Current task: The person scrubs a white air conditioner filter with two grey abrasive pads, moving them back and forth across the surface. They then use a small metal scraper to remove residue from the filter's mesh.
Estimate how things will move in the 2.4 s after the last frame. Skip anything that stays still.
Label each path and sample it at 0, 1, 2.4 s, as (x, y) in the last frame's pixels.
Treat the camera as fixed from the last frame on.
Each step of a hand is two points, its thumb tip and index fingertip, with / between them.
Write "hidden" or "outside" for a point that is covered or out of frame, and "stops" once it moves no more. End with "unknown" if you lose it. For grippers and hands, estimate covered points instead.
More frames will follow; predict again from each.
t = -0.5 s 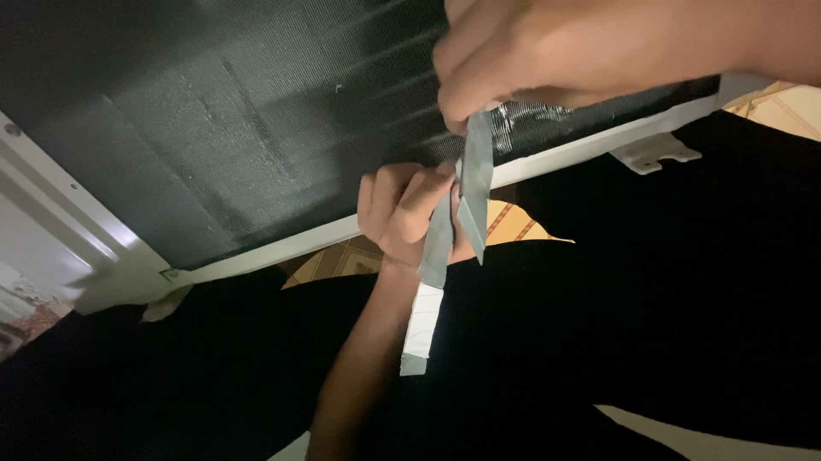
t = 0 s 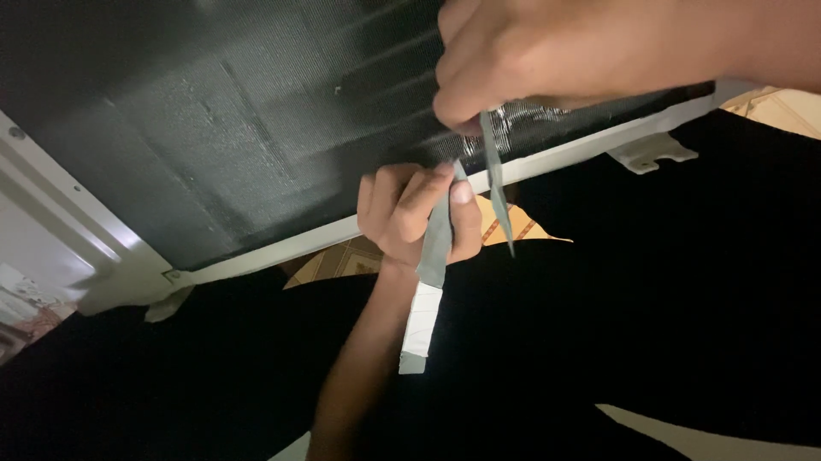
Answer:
grey abrasive pad with white end: (430, 274) (426, 275) (400, 228)
plain grey abrasive pad: (495, 173) (487, 180) outside
left hand: (457, 177)/(445, 174) (459, 178)/(441, 182) (473, 164)/(469, 108)
right hand: (534, 102)/(518, 123) (526, 115)/(503, 141) outside

